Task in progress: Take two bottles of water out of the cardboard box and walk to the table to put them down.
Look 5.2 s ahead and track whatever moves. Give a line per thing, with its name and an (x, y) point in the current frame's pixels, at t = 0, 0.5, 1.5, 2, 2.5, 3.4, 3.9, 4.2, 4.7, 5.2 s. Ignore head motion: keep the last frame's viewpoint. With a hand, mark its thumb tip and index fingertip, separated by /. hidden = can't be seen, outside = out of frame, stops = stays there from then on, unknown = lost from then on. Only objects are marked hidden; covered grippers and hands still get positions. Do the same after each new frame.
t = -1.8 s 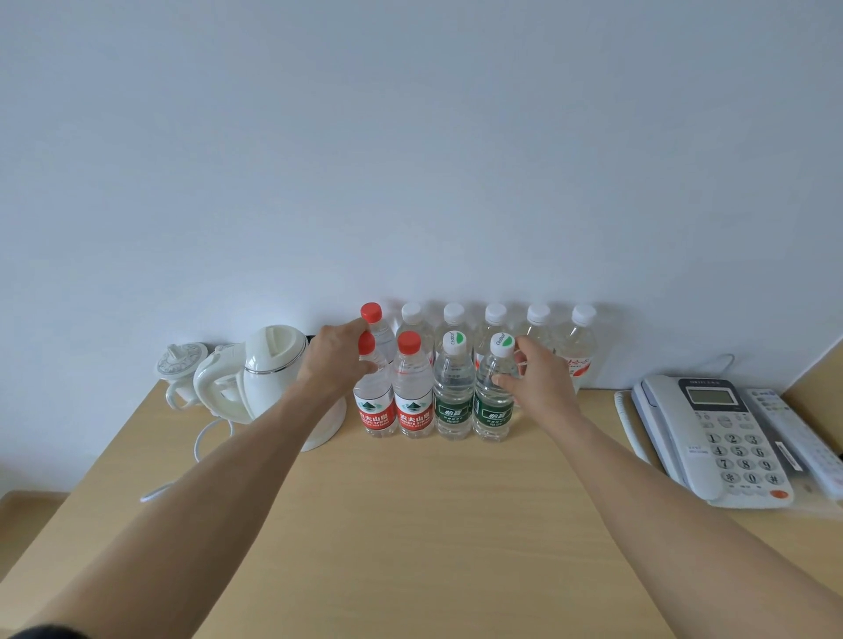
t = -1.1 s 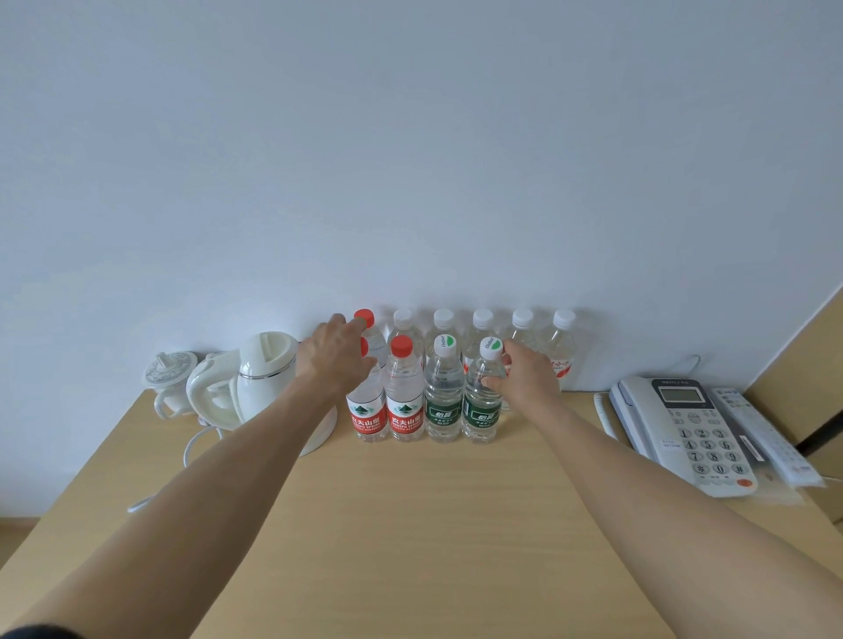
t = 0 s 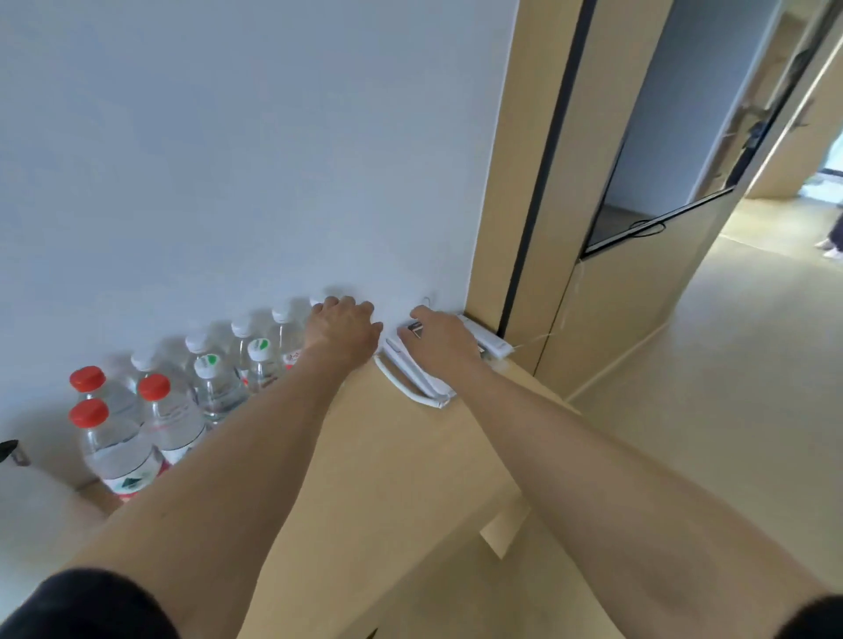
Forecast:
left hand: (376, 319)/(364, 312) (610, 361)/(592, 352) outside outside outside outside outside outside outside outside
right hand: (405, 326)/(414, 320) (652, 387)/(657, 376) outside outside outside outside outside outside outside outside

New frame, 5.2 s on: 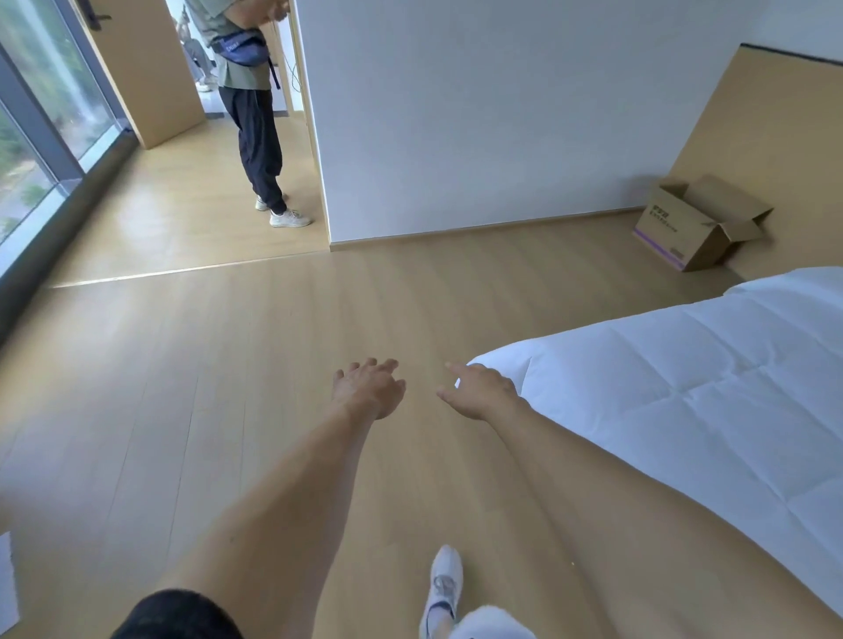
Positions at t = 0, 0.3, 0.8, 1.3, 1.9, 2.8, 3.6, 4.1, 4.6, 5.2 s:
left hand: (400, 377)/(393, 361) (386, 297)/(380, 289) (416, 226)/(411, 221) (452, 184)/(451, 184) (501, 164)/(501, 166) (596, 146)/(598, 149) (648, 130)/(649, 134) (689, 125)/(688, 130) (722, 145)/(720, 151) (707, 178)/(704, 183)
right hand: (439, 388)/(449, 368) (421, 312)/(430, 302) (438, 239)/(446, 236) (476, 196)/(485, 197) (511, 174)/(520, 178) (606, 155)/(616, 161) (657, 139)/(666, 144) (701, 134)/(706, 141) (732, 152)/(739, 160) (726, 183)/(731, 191)

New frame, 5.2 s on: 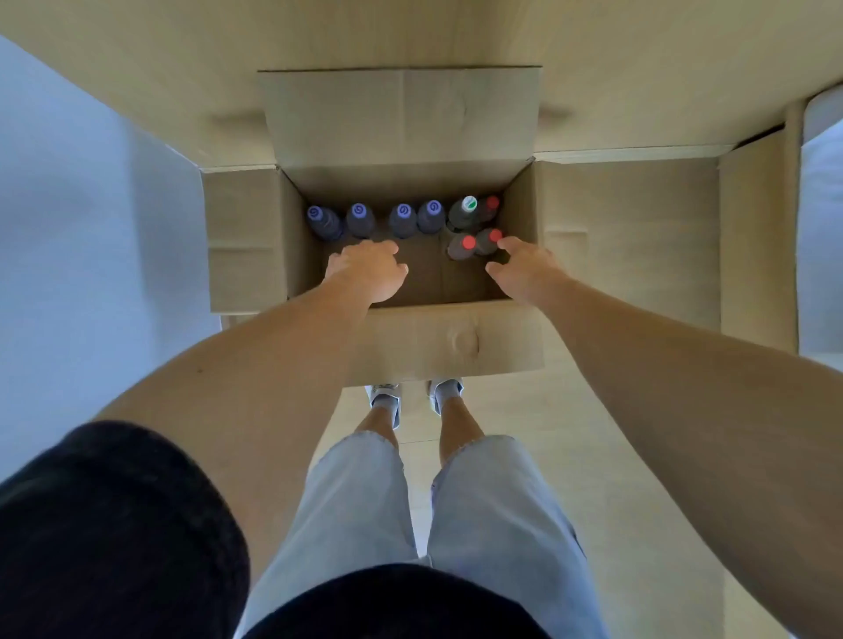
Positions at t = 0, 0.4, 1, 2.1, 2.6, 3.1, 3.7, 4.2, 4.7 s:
red-capped water bottle with red and white label: (461, 246) (461, 246) (461, 246) (396, 255) (394, 260) (392, 230) outside outside outside
red-capped water bottle with red and white label: (487, 241) (487, 241) (487, 241) (422, 255) (420, 260) (422, 238) outside outside outside
left hand: (402, 263)/(391, 249) (442, 259)/(434, 240) (468, 247)/(464, 234) (395, 262)/(397, 245) (390, 272)/(390, 241) (402, 230)/(392, 214) outside outside outside
right hand: (489, 261)/(500, 239) (488, 258)/(499, 240) (487, 249)/(495, 229) (427, 259)/(427, 248) (420, 275)/(418, 246) (419, 221)/(417, 216) outside outside outside

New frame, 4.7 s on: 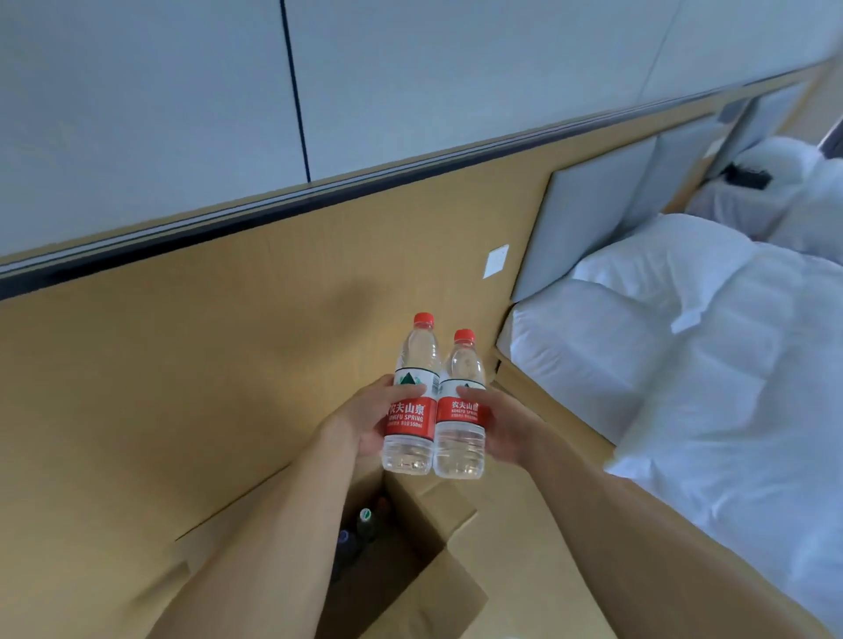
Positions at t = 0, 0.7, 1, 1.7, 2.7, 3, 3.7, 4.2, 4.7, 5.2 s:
red-capped water bottle with red and white label: (414, 399) (737, 596) outside hidden hidden hidden hidden hidden hidden hidden
red-capped water bottle with red and white label: (461, 408) outside outside hidden hidden hidden hidden hidden hidden hidden
left hand: (428, 396)/(419, 384) (760, 634)/(754, 595) outside unknown
right hand: (449, 397)/(443, 393) outside/(777, 619) outside unknown

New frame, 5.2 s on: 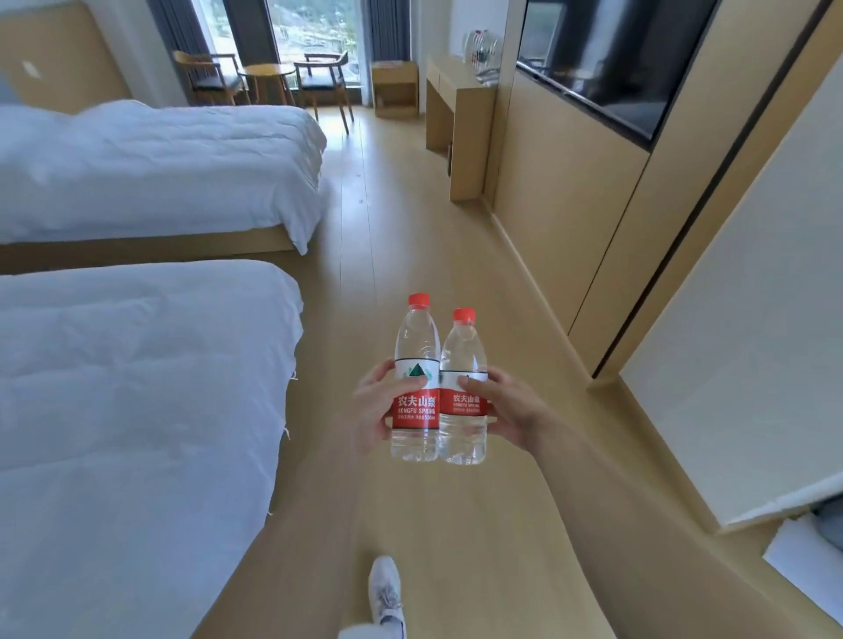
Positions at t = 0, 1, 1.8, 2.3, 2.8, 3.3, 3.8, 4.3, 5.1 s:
red-capped water bottle with red and white label: (416, 382) (399, 149) (390, 93) (380, 80) (373, 70) (370, 63) (373, 52) (383, 52) (414, 45)
red-capped water bottle with red and white label: (464, 390) (425, 156) (409, 100) (396, 83) (387, 73) (383, 66) (385, 55) (393, 54) (422, 50)
left hand: (431, 387)/(419, 365) (406, 151)/(397, 141) (396, 92)/(386, 87) (384, 77)/(379, 76) (377, 68)/(372, 67) (374, 58)/(369, 63) (375, 49)/(375, 52) (385, 49)/(384, 52) (415, 44)/(416, 45)
right hand: (457, 385)/(456, 377) (419, 149)/(422, 150) (405, 94)/(407, 98) (391, 76)/(394, 81) (384, 67)/(386, 72) (379, 60)/(380, 67) (382, 49)/(385, 56) (391, 49)/(392, 54) (420, 45)/(422, 50)

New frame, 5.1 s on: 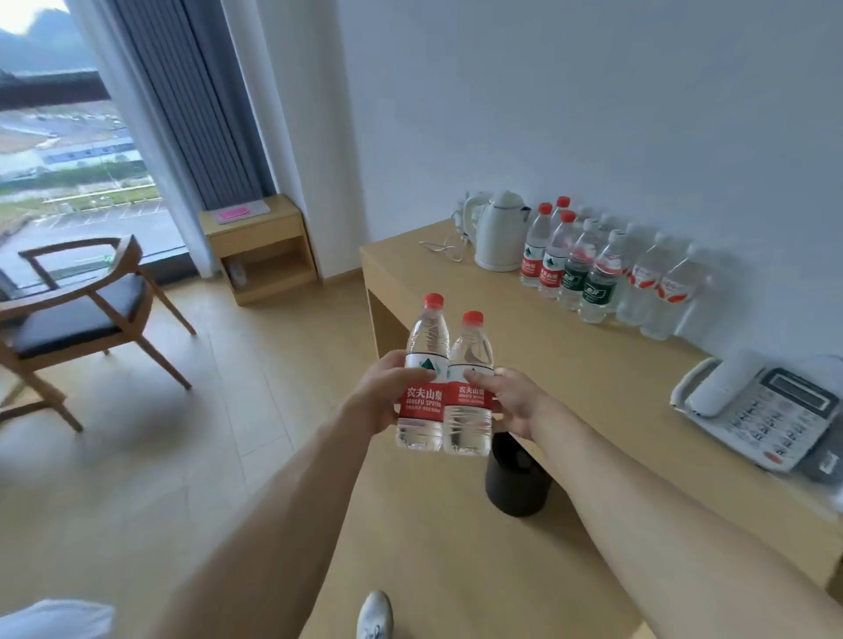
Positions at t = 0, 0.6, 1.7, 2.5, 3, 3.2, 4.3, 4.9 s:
red-capped water bottle with red and white label: (424, 378) (542, 325) (603, 301) (600, 289) stops
red-capped water bottle with red and white label: (469, 389) (574, 350) (632, 321) (630, 314) stops
left hand: (435, 382)/(428, 365) (543, 330)/(548, 321) (594, 315)/(611, 292) (607, 299)/(622, 253) (605, 293)/(625, 254) (603, 293)/(630, 255) stops
right hand: (461, 377)/(463, 382) (567, 335)/(579, 347) (612, 323)/(646, 317) (620, 313)/(649, 297) (624, 312)/(651, 296) stops

